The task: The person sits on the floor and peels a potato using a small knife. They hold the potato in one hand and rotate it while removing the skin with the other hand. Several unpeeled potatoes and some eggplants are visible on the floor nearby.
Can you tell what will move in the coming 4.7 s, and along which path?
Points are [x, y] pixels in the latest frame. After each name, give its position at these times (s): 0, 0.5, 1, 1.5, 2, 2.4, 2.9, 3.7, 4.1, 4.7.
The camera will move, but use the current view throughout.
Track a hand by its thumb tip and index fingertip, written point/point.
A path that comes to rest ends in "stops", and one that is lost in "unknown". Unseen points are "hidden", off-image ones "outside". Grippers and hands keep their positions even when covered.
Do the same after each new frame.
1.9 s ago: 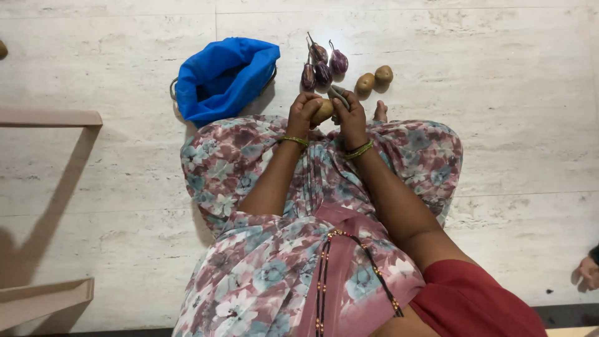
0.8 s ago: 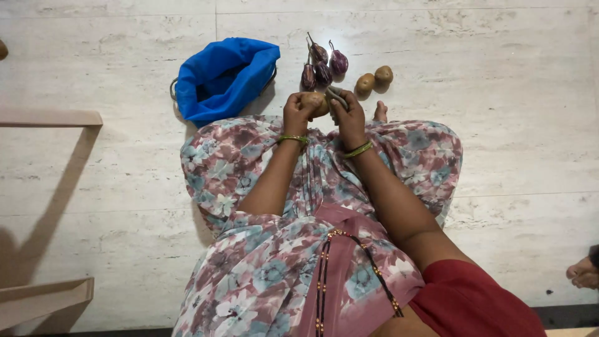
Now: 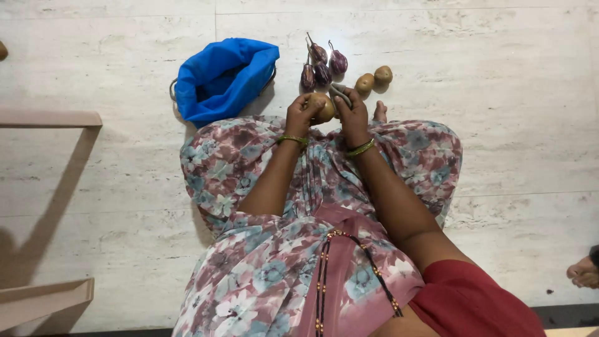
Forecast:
brown potato: [320, 108] [313, 105] [306, 103] [317, 112] [307, 103] [318, 111] [301, 102] [308, 106] [307, 107] [303, 106]
small grey peeling tool: [341, 95] [332, 99] [320, 106] [330, 100] [311, 112] [333, 96] [317, 108] [323, 109] [323, 109] [313, 113]
left hand: [320, 102]/[317, 96] [313, 97]/[309, 92] [305, 95]/[301, 92] [313, 99]/[316, 100] [290, 92]/[304, 92] [321, 104]/[320, 100] [304, 97]/[298, 92] [304, 93]/[300, 93] [298, 94]/[306, 94] [295, 94]/[297, 96]
right hand: [336, 98]/[336, 86] [329, 104]/[327, 93] [316, 113]/[316, 103] [328, 104]/[328, 93] [313, 121]/[312, 108] [331, 100]/[331, 90] [316, 115]/[318, 104] [319, 113]/[320, 107] [318, 114]/[321, 105] [312, 120]/[314, 112]

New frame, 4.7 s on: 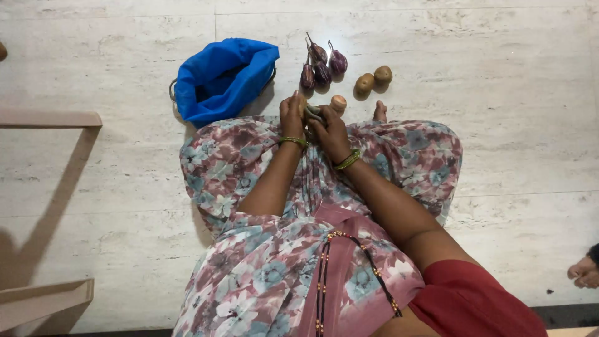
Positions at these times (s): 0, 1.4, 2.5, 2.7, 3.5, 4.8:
small grey peeling tool: [313, 113] [327, 103] [311, 113] [312, 111] [311, 114] [330, 102]
left hand: [294, 94]/[297, 96] [313, 99]/[312, 98] [298, 95]/[293, 96] [297, 94]/[297, 95] [298, 94]/[293, 95] [308, 97]/[311, 102]
right hand: [312, 120]/[313, 112] [324, 108]/[324, 98] [312, 121]/[312, 111] [315, 119]/[314, 110] [312, 121]/[311, 111] [326, 106]/[326, 95]

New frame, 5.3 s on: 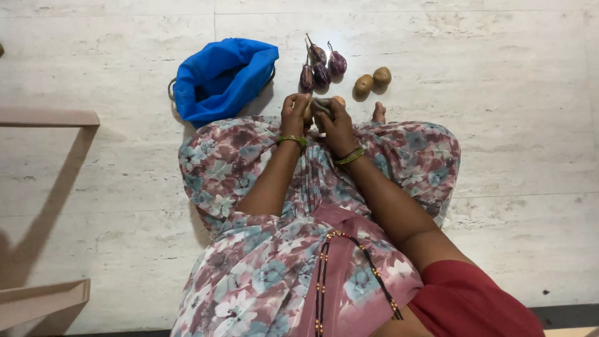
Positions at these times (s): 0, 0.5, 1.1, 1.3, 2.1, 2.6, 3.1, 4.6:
left hand: [306, 95]/[303, 97] [293, 93]/[300, 95] [306, 95]/[313, 98] [308, 93]/[311, 101] [313, 98]/[319, 104] [306, 95]/[305, 96] [300, 96]/[308, 95] [304, 94]/[309, 103]

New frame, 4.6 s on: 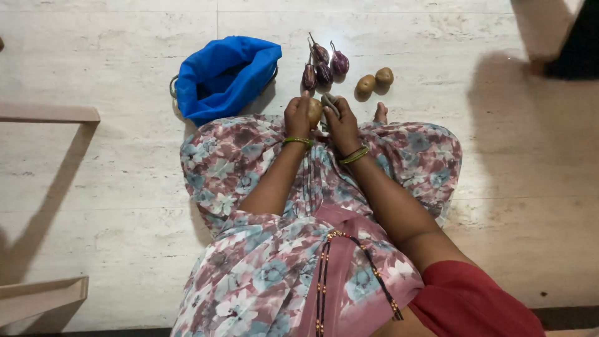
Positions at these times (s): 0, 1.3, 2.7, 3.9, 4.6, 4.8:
brown potato: [314, 110] [299, 105] [316, 115] [305, 109] [300, 105] [314, 113]
small grey peeling tool: [329, 104] [316, 115] [329, 103] [316, 113] [316, 112] [330, 103]
left hand: [305, 94]/[311, 104] [302, 96]/[291, 99] [314, 104]/[318, 107] [302, 96]/[305, 97] [300, 96]/[300, 95] [312, 101]/[314, 100]
right hand: [326, 106]/[326, 95] [315, 121]/[318, 115] [328, 108]/[332, 104] [316, 118]/[321, 115] [315, 118]/[320, 113] [328, 107]/[332, 105]

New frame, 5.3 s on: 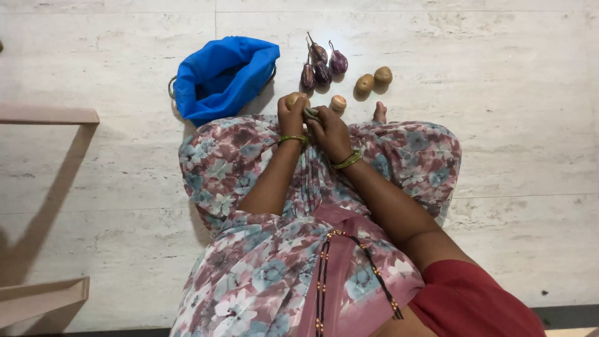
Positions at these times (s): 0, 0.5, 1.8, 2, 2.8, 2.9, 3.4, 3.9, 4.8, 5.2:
brown potato: [296, 102] [312, 109] [313, 112] [301, 104] [302, 102] [300, 104] [316, 111] [300, 104] [299, 102] [305, 104]
small grey peeling tool: [311, 114] [330, 100] [326, 103] [310, 112] [312, 111] [306, 115] [330, 100] [307, 117] [317, 110] [319, 107]
left hand: [302, 96]/[296, 94] [309, 97]/[313, 97] [310, 97]/[314, 101] [291, 92]/[297, 95] [299, 91]/[303, 94] [291, 89]/[298, 94] [311, 96]/[317, 99] [295, 93]/[290, 95] [304, 97]/[298, 95] [299, 95]/[301, 94]
right hand: [310, 120]/[314, 113] [327, 103]/[329, 101] [323, 107]/[327, 103] [313, 121]/[313, 109] [316, 118]/[314, 105] [311, 124]/[308, 109] [329, 104]/[329, 93] [310, 126]/[309, 113] [317, 117]/[319, 108] [321, 115]/[320, 102]

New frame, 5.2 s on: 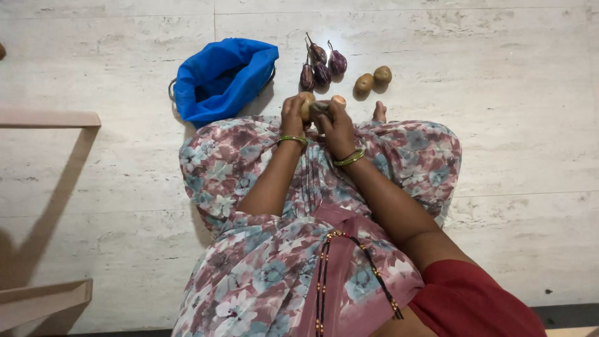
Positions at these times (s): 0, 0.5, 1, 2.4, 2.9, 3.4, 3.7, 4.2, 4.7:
brown potato: [305, 105] [305, 102] [315, 107] [305, 104] [316, 109] [304, 103] [301, 102] [316, 110] [298, 103]
small grey peeling tool: [319, 108] [318, 109] [330, 100] [309, 115] [333, 101] [315, 110] [307, 118] [334, 100] [308, 117]
left hand: [299, 96]/[301, 94] [308, 96]/[301, 97] [308, 93]/[318, 102] [295, 95]/[303, 95] [309, 95]/[317, 94] [306, 94]/[306, 93] [294, 92]/[297, 91] [314, 98]/[316, 99] [294, 94]/[292, 94]
right hand: [321, 116]/[320, 102] [320, 117]/[322, 103] [329, 106]/[329, 95] [313, 124]/[312, 113] [330, 104]/[330, 97] [319, 119]/[318, 109] [311, 126]/[309, 114] [330, 104]/[331, 95] [312, 126]/[310, 112]

